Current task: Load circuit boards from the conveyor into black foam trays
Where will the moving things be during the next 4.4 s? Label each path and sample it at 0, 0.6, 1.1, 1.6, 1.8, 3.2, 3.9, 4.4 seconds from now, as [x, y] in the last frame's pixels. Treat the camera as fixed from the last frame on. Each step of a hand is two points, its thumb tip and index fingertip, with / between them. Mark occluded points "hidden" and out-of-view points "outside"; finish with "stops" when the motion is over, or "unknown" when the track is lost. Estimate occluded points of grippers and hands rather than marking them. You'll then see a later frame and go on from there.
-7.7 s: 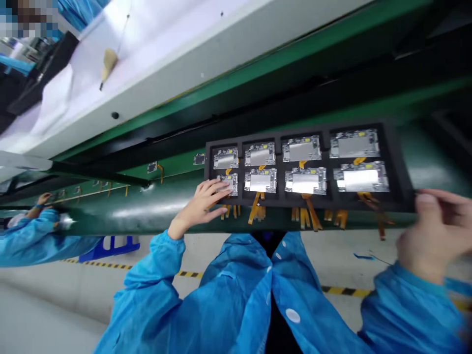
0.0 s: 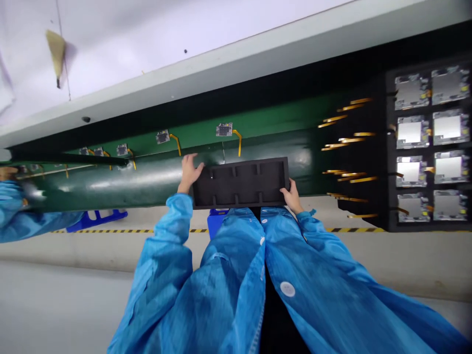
black foam tray: [240, 184] [246, 183] [249, 177] [242, 176] stops
circuit board with orange ribbon: [224, 130] [232, 128] [229, 127] [250, 195] [249, 207] [271, 166] stops
circuit board with orange ribbon: [162, 137] [162, 137] [162, 137] [162, 137] [162, 137] hidden [173, 138] [169, 167]
left hand: [203, 165]/[198, 156] [231, 137]/[232, 125] [228, 133]/[226, 132] [248, 196]/[244, 201] [250, 204]/[247, 207] unknown
right hand: [280, 189]/[283, 178] [283, 186]/[286, 179] [287, 181]/[296, 169] [254, 190]/[251, 188] [250, 202]/[252, 203] [280, 168]/[282, 169] [284, 162]/[283, 166] [283, 163]/[285, 166]

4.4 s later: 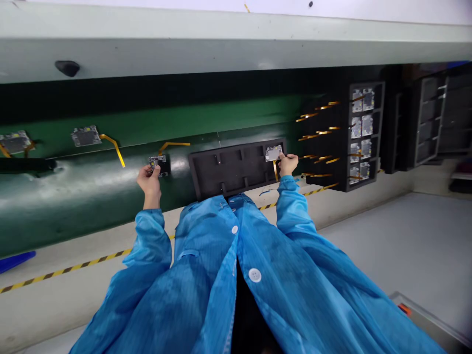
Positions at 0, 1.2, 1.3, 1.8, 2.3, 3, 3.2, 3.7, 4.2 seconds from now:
circuit board with orange ribbon: [159, 164] [161, 169] [166, 167] [204, 179] [209, 183] [219, 176] [223, 174] [281, 168] [281, 167]
left hand: [158, 168]/[153, 168] [162, 169]/[154, 171] [165, 169]/[157, 169] [204, 176]/[200, 173] [211, 180]/[208, 177] [224, 181]/[221, 180] [230, 178]/[226, 177] [189, 162]/[184, 162] [152, 164]/[150, 161]
right hand: [280, 152]/[281, 154] [264, 166]/[267, 159] [264, 166]/[267, 160] [218, 177]/[217, 170] [213, 184]/[218, 184] [226, 177]/[231, 178] [230, 176]/[233, 177] [281, 168]/[288, 172] [281, 168]/[288, 170]

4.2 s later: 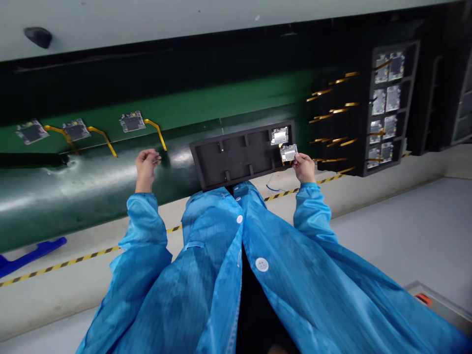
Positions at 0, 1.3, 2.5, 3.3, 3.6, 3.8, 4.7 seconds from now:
circuit board with orange ribbon: [132, 122] [143, 117] [205, 153] [222, 163] [225, 166] [229, 162] [259, 144]
left hand: [156, 155]/[153, 151] [150, 135]/[146, 127] [201, 155]/[196, 158] [223, 161]/[218, 163] [227, 167]/[222, 165] [234, 166]/[231, 165] [179, 146]/[177, 146]
right hand: [289, 153]/[297, 155] [275, 160]/[286, 153] [273, 155]/[279, 150] [230, 162]/[232, 161] [232, 165]/[234, 168] [237, 163]/[239, 167] [263, 143]/[270, 149]

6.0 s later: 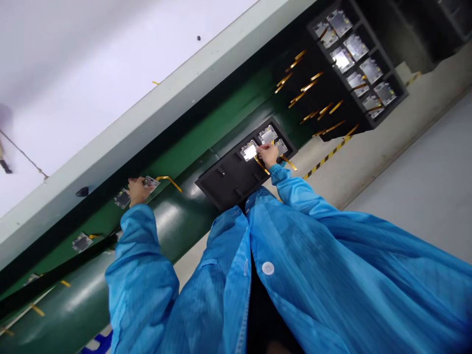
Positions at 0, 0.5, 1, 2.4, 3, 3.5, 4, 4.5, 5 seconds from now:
circuit board with orange ribbon: [149, 184] [183, 188] [215, 196] [257, 178] [263, 165] [261, 165] stops
circuit board with orange ribbon: [122, 199] [122, 199] [122, 199] [122, 199] [122, 199] [122, 199] [145, 177] [149, 174] [150, 176]
left hand: [156, 187]/[145, 183] [182, 182]/[179, 184] [215, 187]/[213, 188] [268, 178]/[264, 182] [210, 196]/[209, 196] [163, 195]/[156, 197] [157, 185]/[143, 176] [157, 182]/[144, 174] [152, 180]/[145, 181]
right hand: [254, 148]/[260, 148] [256, 154]/[260, 149] [240, 172]/[239, 169] [262, 171]/[268, 170] [269, 159]/[273, 159] [268, 159]/[272, 159] [267, 158]/[270, 159] [265, 159]/[266, 160] [265, 163]/[265, 161]

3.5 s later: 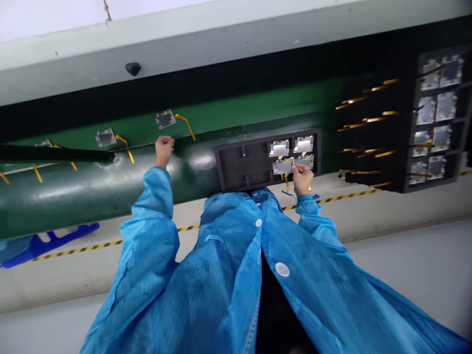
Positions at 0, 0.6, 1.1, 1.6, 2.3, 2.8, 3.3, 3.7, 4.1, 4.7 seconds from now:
circuit board with orange ribbon: [165, 119] [182, 106] [185, 106] [188, 105] [249, 153] [260, 174] [260, 175] [259, 161] [257, 154] [255, 153]
left hand: [177, 140]/[170, 138] [176, 127]/[168, 110] [177, 125]/[171, 109] [176, 119]/[170, 115] [230, 156]/[222, 161] [249, 175]/[240, 177] [256, 176]/[249, 174] [260, 165]/[255, 163] [256, 169]/[253, 166] [167, 144]/[163, 146]
right hand: [291, 164]/[294, 167] [291, 163]/[292, 166] [288, 164]/[288, 165] [285, 167]/[286, 165] [274, 170]/[271, 168] [253, 173]/[253, 175] [257, 174]/[260, 178] [259, 161]/[263, 164] [260, 154]/[265, 156] [262, 155]/[266, 156]

